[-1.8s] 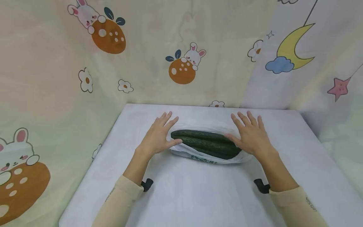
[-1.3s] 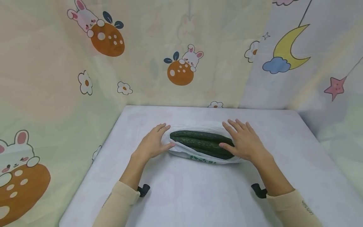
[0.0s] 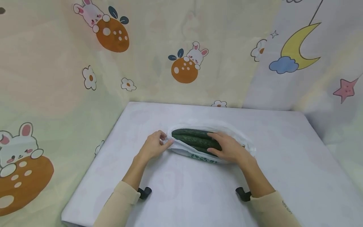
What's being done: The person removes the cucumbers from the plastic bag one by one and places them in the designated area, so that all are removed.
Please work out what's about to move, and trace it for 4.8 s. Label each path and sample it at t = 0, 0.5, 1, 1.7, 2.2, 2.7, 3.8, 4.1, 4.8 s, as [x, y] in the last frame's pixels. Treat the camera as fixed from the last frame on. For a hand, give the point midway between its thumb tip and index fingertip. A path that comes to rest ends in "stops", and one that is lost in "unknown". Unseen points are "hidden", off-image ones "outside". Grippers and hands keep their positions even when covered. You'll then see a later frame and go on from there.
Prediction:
long slender green cucumber: [206, 143] [205, 143] [207, 143] [209, 138] [211, 127] [239, 124] [263, 125] [265, 123] [275, 123]
left hand: [170, 140] [171, 143] [171, 144] [172, 148] [172, 149] [172, 150] [172, 154] [173, 156] [173, 159]
right hand: [210, 143] [207, 146] [208, 145] [213, 140] [216, 130] [245, 127] [268, 127] [270, 125] [279, 125]

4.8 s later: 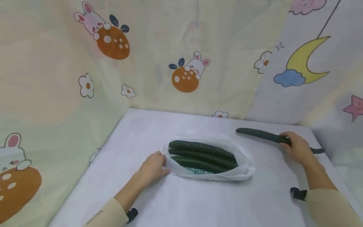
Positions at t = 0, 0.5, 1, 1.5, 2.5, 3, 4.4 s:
right hand: [284, 140] [282, 141] [282, 140] [271, 140] [232, 144] [224, 147] [215, 149]

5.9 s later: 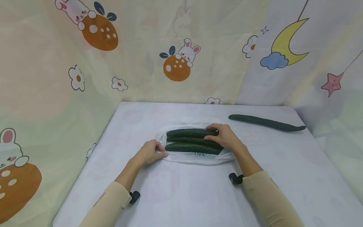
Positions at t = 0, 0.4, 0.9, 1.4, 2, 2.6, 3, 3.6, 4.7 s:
straight dark green cucumber: [198, 132] [198, 133] [199, 130] [201, 125] [206, 124] [216, 123] [230, 121] [248, 122] [262, 128]
right hand: [207, 134] [205, 135] [209, 132] [213, 126] [218, 127] [228, 125] [243, 124] [260, 126] [274, 131]

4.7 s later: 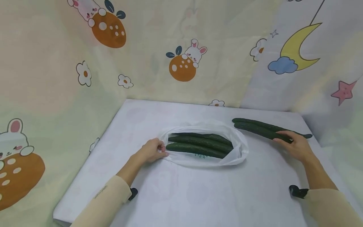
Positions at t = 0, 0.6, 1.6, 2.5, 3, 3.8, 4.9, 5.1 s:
right hand: [279, 137] [281, 137] [278, 133] [251, 126] [239, 123] [219, 127] [200, 142] [201, 144]

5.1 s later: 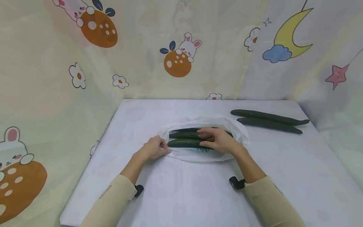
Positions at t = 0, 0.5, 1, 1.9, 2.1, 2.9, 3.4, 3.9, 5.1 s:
thick tapered green cucumber: [199, 144] [200, 144] [200, 146] [200, 147] [200, 146] [200, 140] [202, 127] [210, 118] [239, 109]
right hand: [200, 139] [201, 142] [199, 146] [197, 149] [197, 149] [199, 142] [202, 129] [212, 120] [240, 111]

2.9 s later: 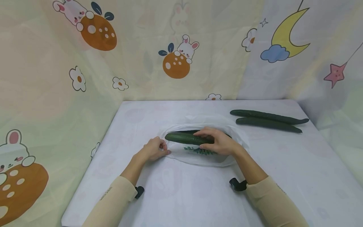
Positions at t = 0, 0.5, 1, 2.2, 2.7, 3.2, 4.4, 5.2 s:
thick tapered green cucumber: [199, 140] [201, 128] [209, 118] [237, 108] [248, 116] [260, 120] [269, 128] [270, 129]
right hand: [198, 142] [201, 130] [210, 120] [238, 110] [249, 117] [260, 121] [271, 130] [271, 131]

